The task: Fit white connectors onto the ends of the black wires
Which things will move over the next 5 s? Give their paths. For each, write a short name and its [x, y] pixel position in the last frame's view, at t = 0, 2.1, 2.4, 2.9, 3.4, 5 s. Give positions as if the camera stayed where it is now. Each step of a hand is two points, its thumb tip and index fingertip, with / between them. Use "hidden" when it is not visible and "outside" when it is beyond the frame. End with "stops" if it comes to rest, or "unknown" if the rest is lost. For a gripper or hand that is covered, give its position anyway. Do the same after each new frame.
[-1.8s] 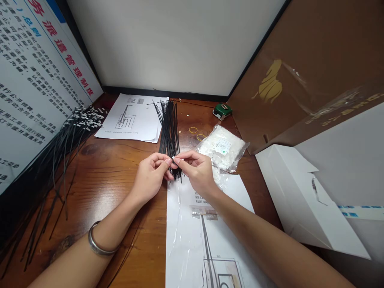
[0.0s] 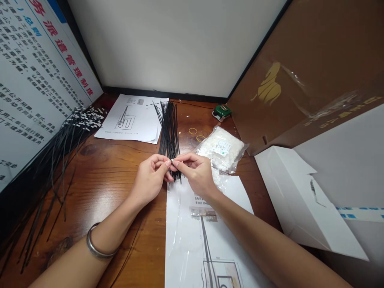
thin black wire: [138, 232] [28, 159] hidden hidden hidden hidden
left hand: [174, 160]/[171, 165] [43, 80]/[44, 99] [116, 133]/[111, 128] [174, 145]/[166, 148] [171, 144]/[167, 150] [173, 151]/[171, 157]
right hand: [172, 161]/[175, 163] [232, 167]/[219, 166] [228, 164]/[218, 160] [227, 164]/[218, 165] [222, 164]/[213, 167] [182, 168]/[184, 170]

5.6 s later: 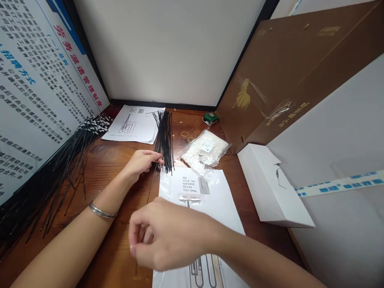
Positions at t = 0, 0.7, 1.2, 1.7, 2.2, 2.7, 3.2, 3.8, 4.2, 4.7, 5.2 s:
thin black wire: [149, 192] [148, 220] [139, 210] [141, 207] [140, 210] [139, 212] [143, 213] stops
left hand: [161, 156]/[162, 158] [163, 156]/[162, 158] [163, 158]/[164, 163] [165, 158]/[163, 161] [165, 158]/[164, 160] [165, 159]/[163, 161] [165, 159]/[164, 163] [166, 160]/[165, 161] [166, 159]/[165, 162] [168, 160]/[166, 161] [166, 160]/[169, 166]
right hand: [142, 254]/[143, 255] [156, 170]/[159, 172] [167, 157]/[171, 159] [166, 158]/[166, 158] [166, 158]/[166, 157] [166, 156]/[167, 158] [165, 160]/[166, 159] [166, 157]/[168, 156] [167, 158]/[166, 156] [166, 158]/[166, 158] [168, 156]/[169, 158]

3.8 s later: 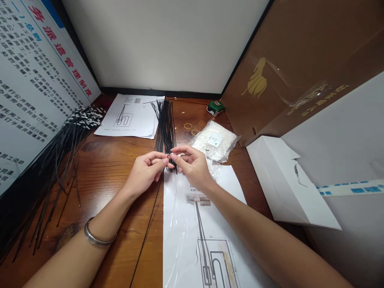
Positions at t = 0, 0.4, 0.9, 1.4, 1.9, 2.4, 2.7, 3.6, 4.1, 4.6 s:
thin black wire: [147, 222] [148, 222] [147, 222] [146, 223] [142, 224] [172, 224] [173, 225] [159, 224] [155, 224] [152, 224]
left hand: [171, 159]/[169, 160] [171, 158]/[169, 160] [173, 159]/[170, 160] [171, 159]/[174, 166] [172, 161]/[171, 168] [174, 161]/[172, 170] [174, 162]/[173, 171] [174, 163]/[172, 167] [172, 159]/[170, 165] [172, 160]/[171, 161]

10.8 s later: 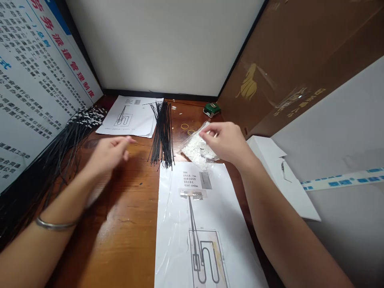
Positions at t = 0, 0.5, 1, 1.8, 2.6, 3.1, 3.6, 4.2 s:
thin black wire: hidden hidden hidden [159, 172] [128, 220] [141, 218] [178, 212] [140, 213]
left hand: [134, 139]/[136, 148] [136, 137]/[130, 136] [163, 144]/[158, 145] [168, 163]/[158, 173] [155, 157]/[156, 168] [157, 158]/[162, 160] [160, 156]/[162, 159] [153, 150]/[158, 153]
right hand: [202, 136]/[201, 139] [208, 152]/[199, 149] [208, 152]/[202, 155] [166, 153]/[165, 154] [143, 189]/[142, 194] [152, 171]/[152, 175] [165, 154]/[164, 155] [160, 160]/[162, 159]

